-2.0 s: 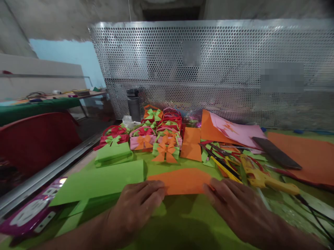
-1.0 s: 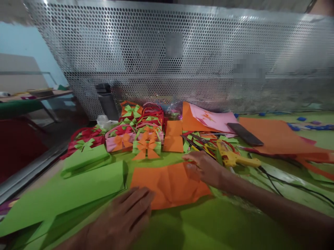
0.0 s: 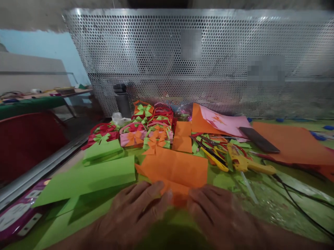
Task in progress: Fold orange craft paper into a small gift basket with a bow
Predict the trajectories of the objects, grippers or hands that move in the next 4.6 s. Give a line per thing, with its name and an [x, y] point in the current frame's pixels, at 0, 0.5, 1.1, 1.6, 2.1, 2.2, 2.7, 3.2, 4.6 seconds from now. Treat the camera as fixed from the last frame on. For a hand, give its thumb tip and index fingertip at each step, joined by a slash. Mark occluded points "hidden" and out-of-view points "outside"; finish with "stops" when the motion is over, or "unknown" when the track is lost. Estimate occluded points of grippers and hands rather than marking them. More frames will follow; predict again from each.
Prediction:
creased orange paper sheet: [175, 177] [189, 201] [182, 181] [186, 184] [192, 205] [192, 212] [179, 219] [164, 211] [178, 230]
left hand: [153, 210]/[167, 198] [154, 222]/[166, 219] [141, 181]/[150, 179] [147, 197]/[155, 198] [153, 170]/[153, 159] [163, 172]/[160, 158] [162, 174]/[149, 181] [154, 174]/[149, 183] [157, 181]/[157, 170]
right hand: [196, 209]/[189, 214] [199, 163]/[197, 156] [202, 154]/[198, 143] [204, 151]/[198, 138] [205, 162]/[191, 145] [203, 164]/[189, 148] [202, 189]/[187, 174] outside/[165, 211] [178, 221]/[168, 192]

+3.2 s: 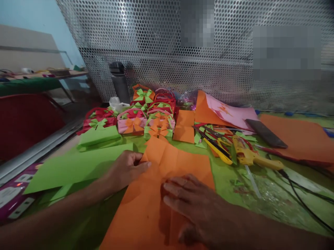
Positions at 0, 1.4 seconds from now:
creased orange paper sheet: [162, 201] [177, 221]
left hand: [152, 164]/[148, 173] [156, 171]/[156, 160]
right hand: outside/[163, 202] [177, 212]/[167, 183]

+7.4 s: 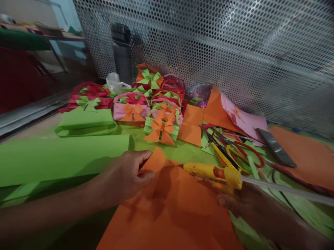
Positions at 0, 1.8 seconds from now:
creased orange paper sheet: [170, 208] [179, 217]
left hand: [151, 172]/[144, 174] [156, 166]/[157, 163]

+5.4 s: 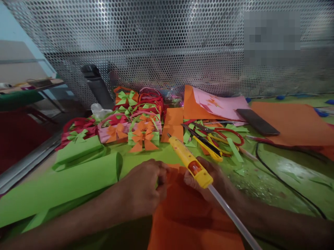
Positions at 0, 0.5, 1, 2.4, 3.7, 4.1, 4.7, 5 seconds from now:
creased orange paper sheet: [188, 215] [191, 207] [184, 214] [169, 211] [166, 211] [165, 213] stops
yellow hot glue gun: hidden [203, 138] [217, 147] stops
left hand: [164, 187]/[164, 193] [162, 184]/[161, 188] [155, 186]/[150, 193] [146, 182]/[158, 172] [145, 167]/[147, 164] [146, 180]/[154, 182] [121, 210]/[151, 197] [134, 207]/[154, 194]

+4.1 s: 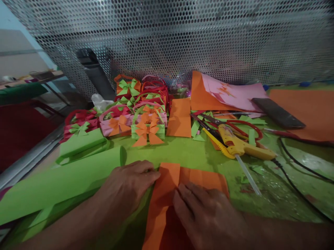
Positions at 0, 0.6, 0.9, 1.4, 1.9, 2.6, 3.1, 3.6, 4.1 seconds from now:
left hand: [152, 177]/[160, 177] [127, 206]/[158, 193] [140, 203]/[161, 191] [141, 203]/[164, 185] [146, 195]/[165, 180] [155, 186]/[171, 174] [156, 183]/[173, 171] [158, 183]/[175, 171] [160, 185]/[178, 173]
right hand: [187, 208]/[175, 194] [187, 207]/[174, 194] [187, 205]/[174, 195] [186, 208]/[175, 196] [181, 209]/[178, 201] [181, 204]/[176, 196] [182, 204]/[178, 199] [181, 203]/[178, 198] [181, 203]/[177, 195]

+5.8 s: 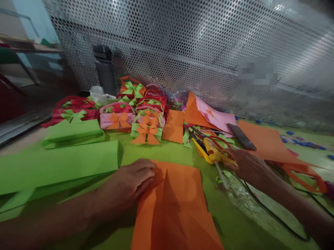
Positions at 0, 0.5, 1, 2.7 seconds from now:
yellow hot glue gun: [214, 152] [215, 150] [208, 170] [194, 170]
right hand: [226, 161]/[224, 151] [226, 160]/[219, 150] [208, 192]/[204, 185] [200, 189]/[214, 201]

